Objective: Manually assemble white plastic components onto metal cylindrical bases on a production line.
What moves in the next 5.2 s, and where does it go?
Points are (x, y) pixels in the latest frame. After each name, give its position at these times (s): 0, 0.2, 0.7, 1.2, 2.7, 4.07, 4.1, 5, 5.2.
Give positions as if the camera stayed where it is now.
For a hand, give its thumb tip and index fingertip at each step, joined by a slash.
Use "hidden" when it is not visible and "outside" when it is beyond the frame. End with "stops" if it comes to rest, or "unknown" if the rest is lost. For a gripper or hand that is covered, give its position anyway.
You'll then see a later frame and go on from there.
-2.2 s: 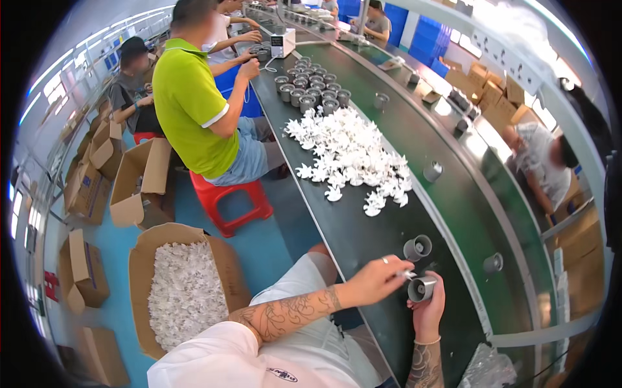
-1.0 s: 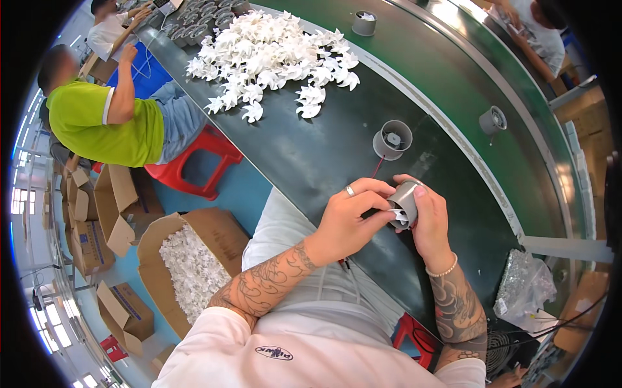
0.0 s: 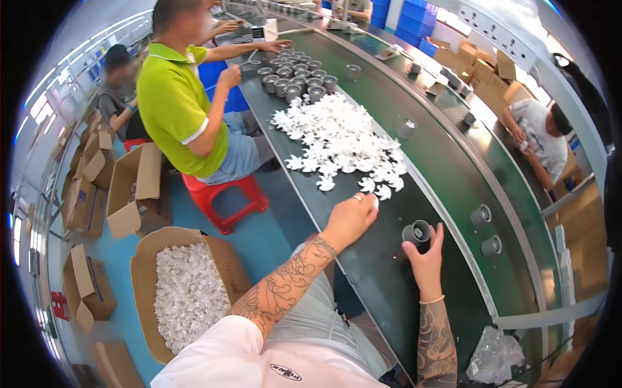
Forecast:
gray cylindrical housing: (417, 236) (412, 234) (407, 243) (411, 244) (475, 226) (462, 213) stops
white plastic fan impeller: (374, 202) (364, 206) (395, 240) (401, 254) hidden hidden hidden hidden hidden
left hand: (374, 210)/(373, 200) (362, 212)/(362, 201) (390, 243)/(394, 240) (395, 255)/(399, 249) (372, 199)/(371, 179) (401, 271)/(408, 265) (401, 270)/(408, 264) (401, 272)/(397, 265) (402, 270)/(394, 265)
right hand: (408, 243)/(437, 223) (401, 241)/(420, 220) (414, 241)/(412, 229) (422, 234)/(402, 229) (470, 232)/(484, 226) (436, 247)/(411, 243) stops

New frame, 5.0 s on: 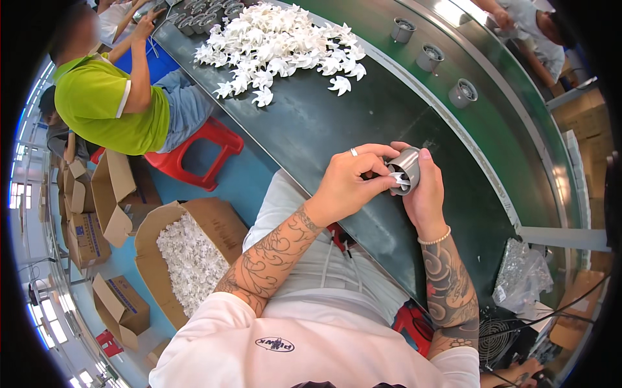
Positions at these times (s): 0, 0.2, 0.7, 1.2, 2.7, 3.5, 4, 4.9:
gray cylindrical housing: (404, 171) (404, 171) (400, 179) (420, 177) (419, 30) stops
gray cylindrical housing: hidden hidden hidden hidden (513, 164) (414, 171) (409, 170) (423, 171)
white plastic fan impeller: (340, 85) (340, 85) (340, 85) (340, 85) (345, 97) (410, 188) (403, 180) (412, 179)
left hand: (392, 184)/(383, 176) (393, 181)/(380, 177) (391, 186)/(378, 175) (392, 190)/(400, 173) (348, 103)/(348, 93) (395, 191)/(401, 185) (392, 182)/(392, 173) (403, 178)/(399, 165)
right hand: (426, 148)/(393, 146) (427, 147)/(394, 145) (423, 154)/(392, 156) (427, 157)/(421, 149) (507, 168)/(521, 161) (432, 152)/(397, 158) (426, 150)/(391, 160) (439, 156)/(411, 159)

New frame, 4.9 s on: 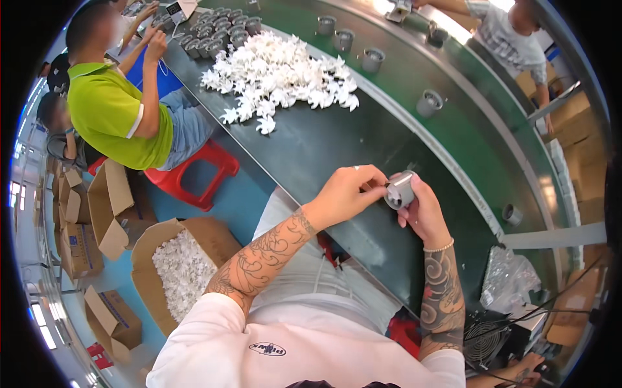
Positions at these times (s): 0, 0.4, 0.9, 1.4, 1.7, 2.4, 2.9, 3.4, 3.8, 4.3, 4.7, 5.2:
gray cylindrical housing: (400, 189) (397, 128) (384, 53) stops
gray cylindrical housing: (511, 213) (495, 198) (476, 180) (457, 166) (407, 143) (415, 141) (410, 140) (406, 146) (395, 154) (423, 152) (482, 153) (465, 122)
white plastic fan impeller: hidden hidden hidden hidden (367, 127) (392, 158) (391, 160) (391, 163) hidden hidden hidden hidden
left hand: (385, 197)/(382, 186) (369, 122)/(355, 108) (377, 125)/(374, 115) (366, 125)/(371, 106) (364, 131)/(369, 115) (387, 160)/(391, 152) (385, 161)/(380, 153) (384, 164)/(374, 155) (388, 166)/(385, 148) (364, 122)/(354, 101) (366, 128)/(376, 114) (367, 128)/(369, 121)
right hand: (416, 175)/(392, 179) (469, 156)/(485, 137) (510, 179)/(518, 180) (471, 160)/(466, 157) (425, 140)/(406, 137) (415, 139)/(390, 144) (412, 141)/(389, 144) (412, 142)/(389, 148) (408, 142)/(385, 148) (426, 147)/(442, 132) (477, 145)/(493, 133) (521, 174)/(527, 182)

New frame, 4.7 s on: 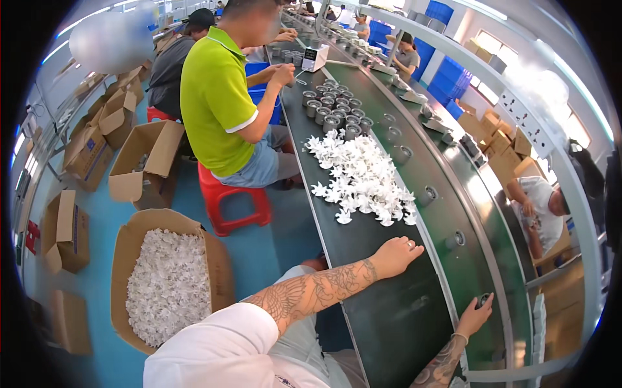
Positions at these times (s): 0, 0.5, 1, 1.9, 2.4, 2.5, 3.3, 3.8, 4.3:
gray cylindrical housing: (483, 302) (482, 279) stops
gray cylindrical housing: hidden hidden hidden (486, 307) (437, 304) (441, 307) (432, 306) (432, 306) (425, 306)
white plastic fan impeller: hidden hidden (406, 249) (404, 253) (432, 285) (434, 305) (420, 309) (423, 311) hidden
left hand: (408, 257)/(420, 250) (409, 258)/(413, 253) (405, 251)/(410, 247) (404, 257)/(403, 252) (429, 288)/(433, 285) (430, 308)/(434, 304) (417, 308)/(422, 305) (419, 309)/(421, 304) (412, 310)/(411, 298)
right hand: (477, 299)/(494, 293) (502, 330)/(504, 337) (478, 336)/(481, 343) (491, 306)/(492, 305) (448, 303)/(438, 298) (451, 303)/(439, 298) (447, 299)/(428, 290) (445, 299)/(428, 291) (436, 299)/(420, 294)

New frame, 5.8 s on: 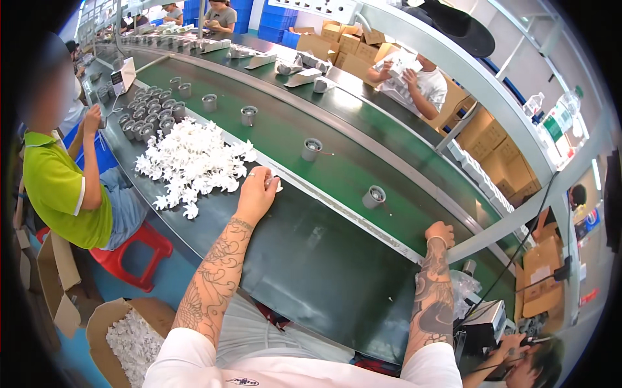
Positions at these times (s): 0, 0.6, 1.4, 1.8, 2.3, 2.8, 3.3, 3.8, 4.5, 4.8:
gray cylindrical housing: hidden (338, 211) (336, 204) (336, 204) (334, 202) (336, 201) (334, 201) (332, 198) (328, 202) (380, 195)
white plastic fan impeller: (273, 182) (326, 220) (323, 223) (323, 225) (323, 228) (325, 228) (323, 229) (331, 223) (323, 222) hidden
left hand: (276, 180)/(272, 173) (321, 225)/(325, 216) (319, 226)/(311, 220) (317, 228)/(307, 221) (321, 227)/(308, 220) (320, 227)/(309, 220) (317, 229)/(307, 222) (326, 223)/(316, 217) (315, 212)/(316, 202) (276, 191)/(276, 183)
right hand: (435, 230)/(438, 229) (345, 209)/(331, 202) (344, 209)/(327, 203) (344, 210)/(327, 203) (343, 211)/(326, 203) (343, 209)/(324, 204) (343, 212)/(325, 206) (348, 209)/(327, 204) (345, 210)/(328, 204) (371, 202)/(384, 188)

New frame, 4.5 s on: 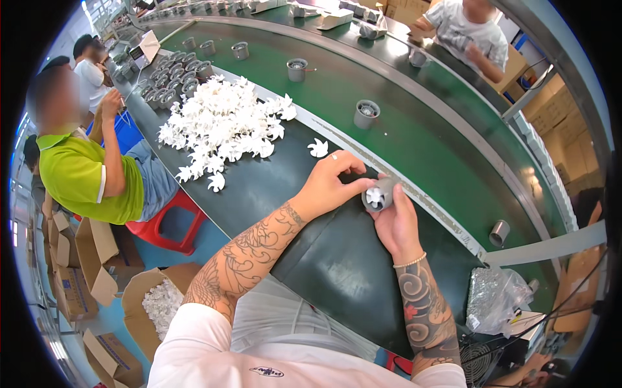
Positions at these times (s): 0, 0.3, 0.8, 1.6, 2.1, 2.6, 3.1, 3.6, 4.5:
gray cylindrical housing: (379, 194) (452, 180) (443, 172) stops
gray cylindrical housing: (500, 233) (500, 233) (493, 216) (393, 198) (389, 199) (392, 197) (387, 200) (394, 199) (391, 197)
white plastic fan impeller: (318, 148) (317, 150) (350, 152) (386, 205) (377, 206) (385, 203) (379, 206) stops
left hand: (364, 184)/(366, 171) (318, 155)/(318, 145) (350, 158)/(349, 150) (377, 208)/(382, 200) (371, 196)/(368, 192) (375, 212)/(384, 201) (366, 208)/(374, 208) (373, 200)/(373, 197) (366, 204)/(377, 199)
right hand: (402, 183)/(381, 174) (432, 173)/(449, 158) (485, 208)/(496, 209) (413, 186)/(388, 180) stops

